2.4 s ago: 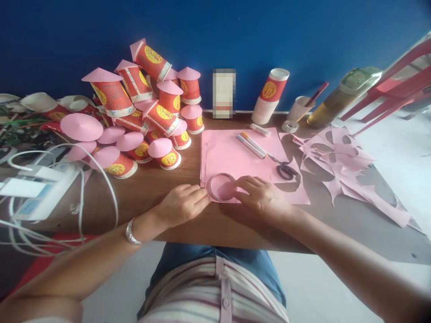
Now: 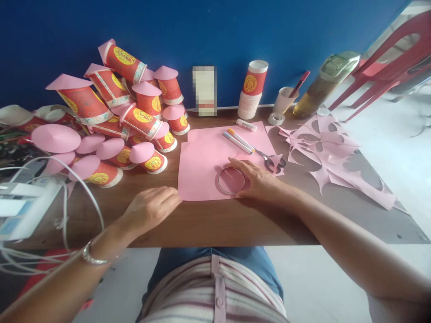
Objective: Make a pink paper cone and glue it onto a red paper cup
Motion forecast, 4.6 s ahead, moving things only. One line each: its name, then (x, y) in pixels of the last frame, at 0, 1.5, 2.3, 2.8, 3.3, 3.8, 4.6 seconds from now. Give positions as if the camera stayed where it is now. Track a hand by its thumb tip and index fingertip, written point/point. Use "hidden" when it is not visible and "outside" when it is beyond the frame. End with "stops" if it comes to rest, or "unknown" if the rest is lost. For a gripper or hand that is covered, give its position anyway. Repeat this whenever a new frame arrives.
clear round plastic lid: (230, 181) (222, 186) stops
left hand: (178, 198)/(179, 200) (204, 194)/(209, 173) (220, 199)/(227, 172) (221, 201)/(227, 173) (217, 184)/(218, 163) (207, 163)/(204, 156) (205, 164)/(206, 160)
right hand: (236, 195)/(226, 159) (253, 160)/(249, 156) (253, 162)/(247, 156) (253, 161)/(248, 155) (246, 145)/(242, 145) (242, 149)/(241, 149) (242, 145)/(240, 144)

